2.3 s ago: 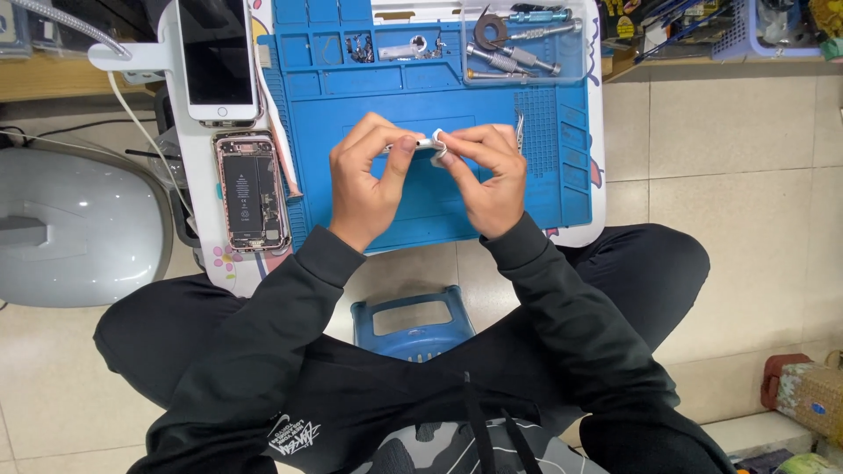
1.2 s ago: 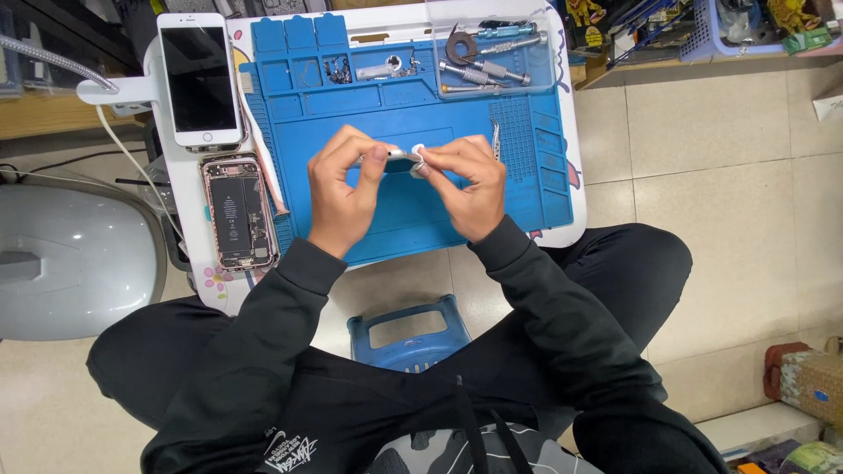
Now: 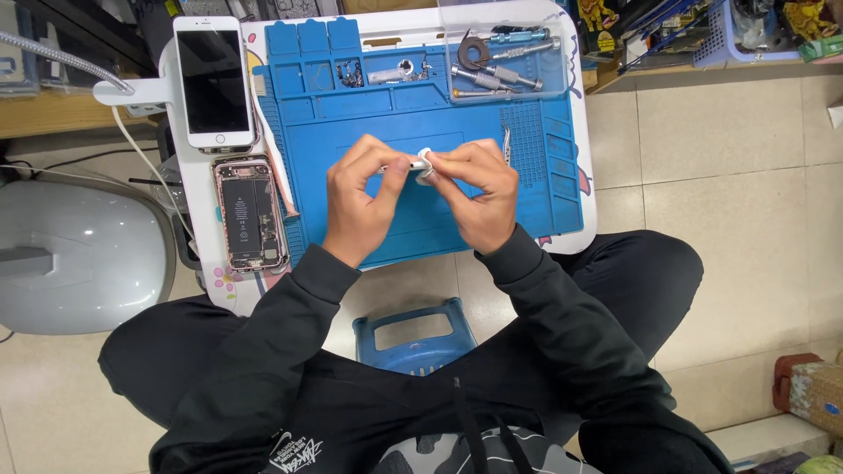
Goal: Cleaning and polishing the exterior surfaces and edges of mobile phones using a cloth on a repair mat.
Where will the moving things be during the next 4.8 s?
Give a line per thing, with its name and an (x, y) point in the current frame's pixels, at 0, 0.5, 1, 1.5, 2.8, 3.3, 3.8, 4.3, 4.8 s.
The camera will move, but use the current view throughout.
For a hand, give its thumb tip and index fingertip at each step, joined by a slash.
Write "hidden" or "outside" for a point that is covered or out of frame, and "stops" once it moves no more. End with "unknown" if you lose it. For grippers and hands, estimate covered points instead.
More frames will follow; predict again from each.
smaller white iPhone: (415, 166) (409, 166) (388, 152) (387, 152) (392, 163) (390, 156) (388, 159) (391, 159) (404, 172)
small white cleaning cloth: (425, 166) (424, 165) (437, 159) (465, 156) (443, 181) (439, 157) (437, 167) (446, 170) (422, 180)
left hand: (403, 154)/(417, 165) (395, 151)/(412, 164) (351, 128)/(356, 159) (341, 129)/(338, 164) (346, 140)/(368, 161) (344, 130)/(354, 160) (349, 134)/(357, 164) (349, 134)/(362, 160) (382, 149)/(388, 175)
right hand: (427, 170)/(425, 157) (423, 169)/(426, 156) (437, 159)/(435, 152) (464, 153)/(462, 140) (431, 166)/(429, 170) (441, 153)/(441, 140) (439, 158)/(435, 157) (447, 164)/(443, 157) (420, 176)/(419, 165)

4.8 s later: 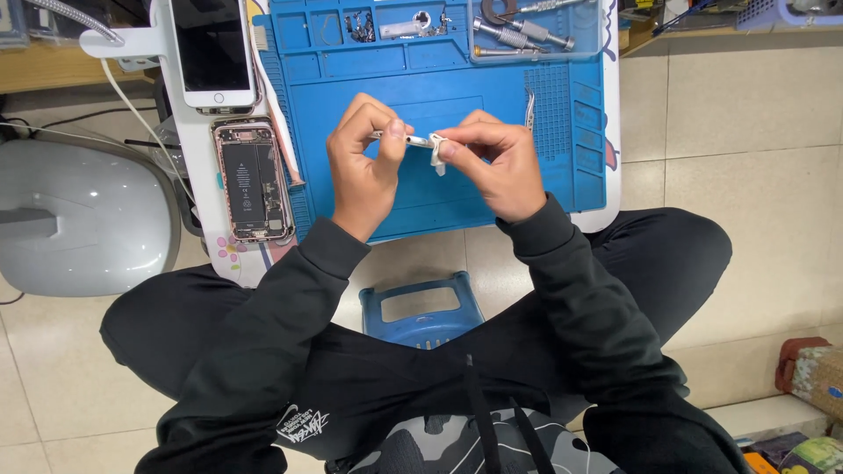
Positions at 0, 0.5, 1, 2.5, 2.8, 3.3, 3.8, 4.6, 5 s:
smaller white iPhone: (419, 142) (424, 137) (407, 141) (391, 184) (402, 174) (404, 176) (405, 178) (405, 178) (411, 182)
small white cleaning cloth: (437, 151) (437, 144) (436, 154) (400, 165) (417, 156) (424, 169) (424, 164) (427, 165) (421, 171)
left hand: (396, 116)/(401, 145) (397, 112)/(400, 138) (431, 136)/(366, 76) (421, 213)/(387, 128) (435, 215)/(405, 128) (434, 212)/(407, 133) (432, 213)/(404, 134) (434, 211)/(405, 135) (440, 210)/(414, 132)
right hand: (435, 147)/(434, 135) (437, 144)/(436, 130) (431, 155)/(438, 150) (408, 177)/(393, 157) (427, 164)/(415, 150) (435, 168)/(423, 158) (434, 164)/(421, 156) (434, 171)/(419, 165) (431, 173)/(415, 159)

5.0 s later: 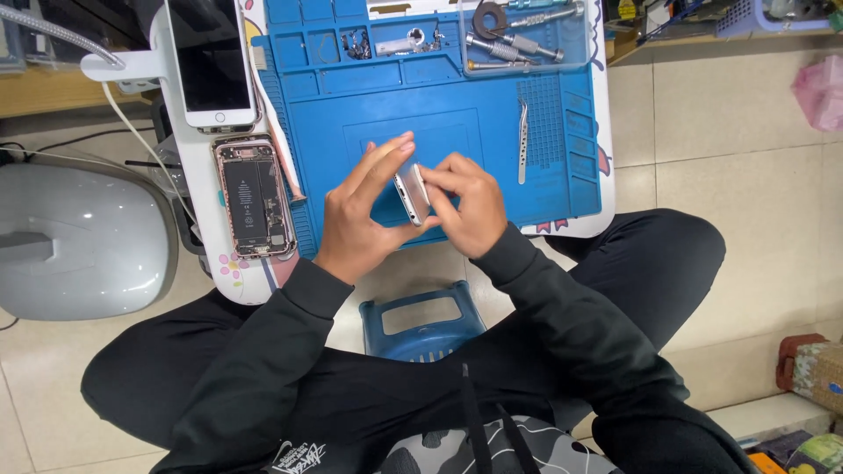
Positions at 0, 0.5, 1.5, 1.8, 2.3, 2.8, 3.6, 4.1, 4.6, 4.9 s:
smaller white iPhone: (414, 192) (413, 189) (421, 187) (420, 187) (419, 182) (420, 181) (431, 186) (426, 166) (424, 157) (421, 160)
small white cleaning cloth: (421, 182) (426, 191) (423, 190) (419, 177) (421, 160) (423, 160) (431, 175) (444, 149) stops
left hand: (443, 219)/(416, 144) (445, 218)/(420, 147) (450, 217)/(431, 146) (447, 213)/(429, 140) (449, 214)/(416, 123) (450, 222)/(431, 131) (422, 198)/(437, 166) (421, 175)/(432, 133) (421, 164)/(427, 124) (417, 166)/(425, 126)
right hand: (431, 183)/(416, 170) (435, 198)/(423, 185) (434, 187)/(421, 176) (430, 180)/(418, 168) (430, 165)/(412, 153) (429, 164)/(421, 144) (433, 180)/(426, 175) (446, 169)/(438, 153) (449, 168)/(442, 148) (452, 163)/(437, 146)

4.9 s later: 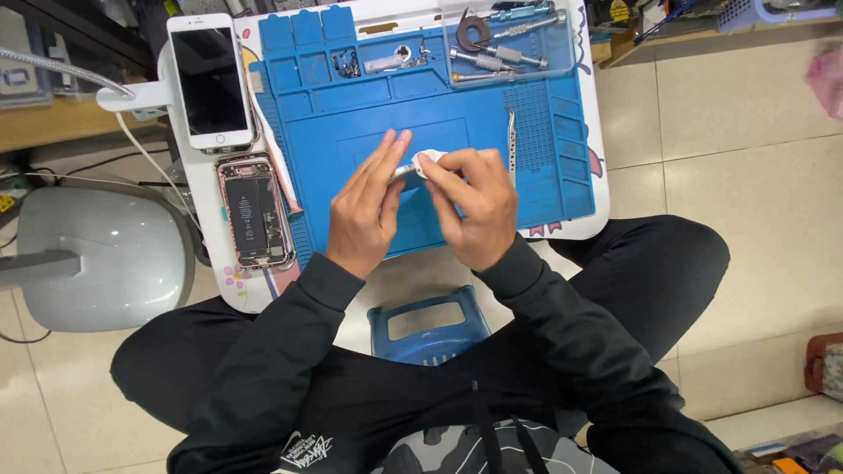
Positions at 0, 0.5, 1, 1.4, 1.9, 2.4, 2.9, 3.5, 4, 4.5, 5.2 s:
smaller white iPhone: (408, 171) (418, 172) (430, 179) (416, 202) (415, 194) (413, 188) (413, 188) (413, 188) (412, 203) (392, 187) (387, 186)
small white cleaning cloth: (425, 161) (447, 154) (468, 166) (453, 181) (479, 146) (429, 219) (424, 236) (419, 212) (480, 164) (483, 158) (471, 170)
larger white iPhone: (211, 80) (211, 80) (211, 80) (211, 80) (211, 80) (211, 80) (211, 80) (211, 80) (211, 80) (211, 80) (186, 88)
left hand: (402, 177)/(406, 139) (403, 175)/(409, 138) (412, 208)/(424, 174) (425, 235)/(461, 238) (418, 257)/(423, 193) (422, 215)/(422, 202) (406, 224)/(406, 249) (404, 228)/(419, 215) (447, 252)/(390, 200) (404, 219)/(366, 170) (235, 112)/(118, 107)
right hand: (437, 173)/(421, 157) (457, 165)/(448, 153) (481, 166)/(469, 163) (454, 180)/(449, 177) (502, 134)/(495, 172) (435, 209)/(435, 214) (444, 196)/(441, 225) (428, 214)/(422, 208) (484, 157)/(480, 150) (482, 155)/(481, 141) (464, 166)/(464, 158)

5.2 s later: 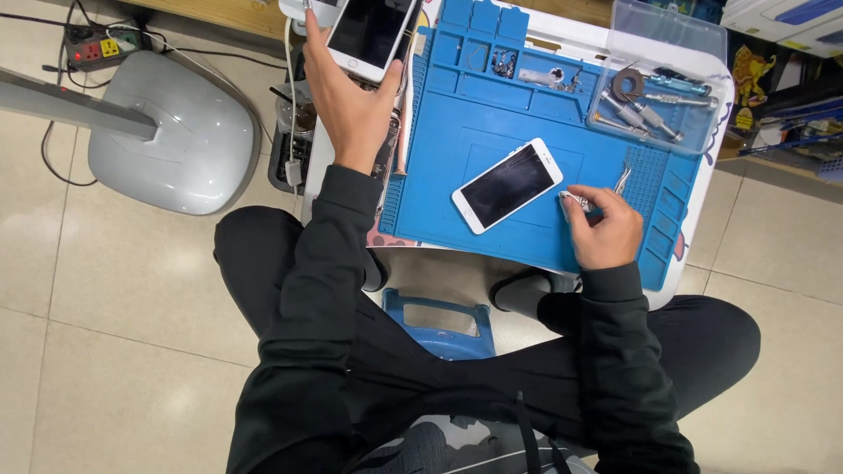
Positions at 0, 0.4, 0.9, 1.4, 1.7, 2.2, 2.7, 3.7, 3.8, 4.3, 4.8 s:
small white cleaning cloth: (572, 203) (583, 208) (625, 219) (600, 203) (582, 204) (590, 205) (585, 201) (537, 164) (492, 200) (567, 162) (547, 188)
larger white iPhone: (373, 22) (498, 65) (582, 173) (450, 60) (382, 29) (387, 36) stops
left hand: (395, 61)/(311, 13) (485, 119)/(442, 49) (546, 220)/(547, 135) (452, 104)/(412, 54) (403, 72)/(330, 29) (433, 77)/(348, 26) (497, 233)/(499, 164) (485, 225)/(491, 163) (480, 227)/(488, 163) (480, 227)/(488, 162) (482, 227)/(494, 157)
right hand: (568, 196)/(569, 189) (587, 200)/(586, 191) (648, 212)/(651, 184) (617, 201)/(627, 181) (594, 201)/(600, 184) (596, 205)/(624, 180) (592, 205)/(589, 195) (528, 174)/(527, 175) (496, 194)/(497, 197) (548, 171)/(550, 172) (532, 196)/(534, 199)

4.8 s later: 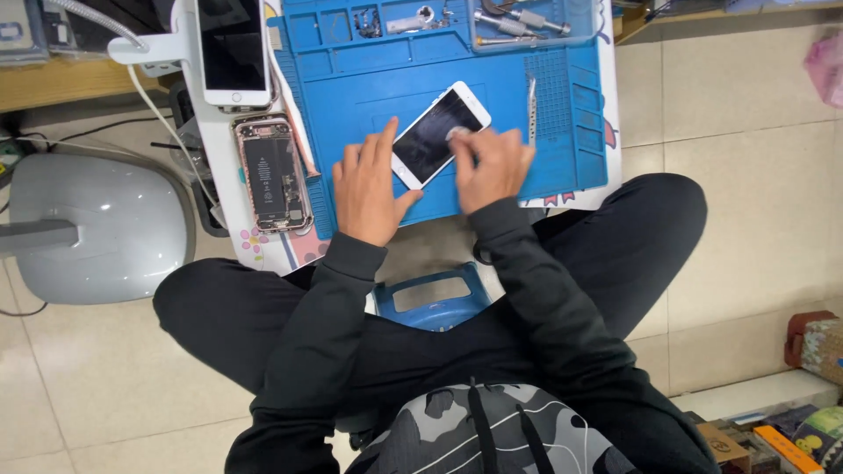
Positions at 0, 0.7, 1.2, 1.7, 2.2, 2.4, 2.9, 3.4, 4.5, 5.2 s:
smaller white iPhone: (437, 136) (447, 138) (425, 139) (213, 6) (222, 25) (223, 19) (213, 21) (221, 39) stops
small white cleaning cloth: (457, 136) (562, 22) stops
left hand: (413, 198)/(391, 127) (438, 183)/(403, 133) (414, 192)/(387, 139) (271, 63)/(183, 24) (271, 52)/(184, 24) (274, 49)/outside (264, 69)/outside (240, 210)/(185, 198) (272, 208)/(192, 185) (296, 193)/(229, 166)
right hand: (446, 148)/(449, 151) (558, 48)/(571, 33) (630, 199)/(655, 176) (629, 203)/(652, 179) (627, 205)/(650, 179) (628, 202)/(649, 178) (633, 203)/(655, 182) (633, 188)/(642, 185) (631, 167)/(637, 167) (635, 143)/(642, 140)

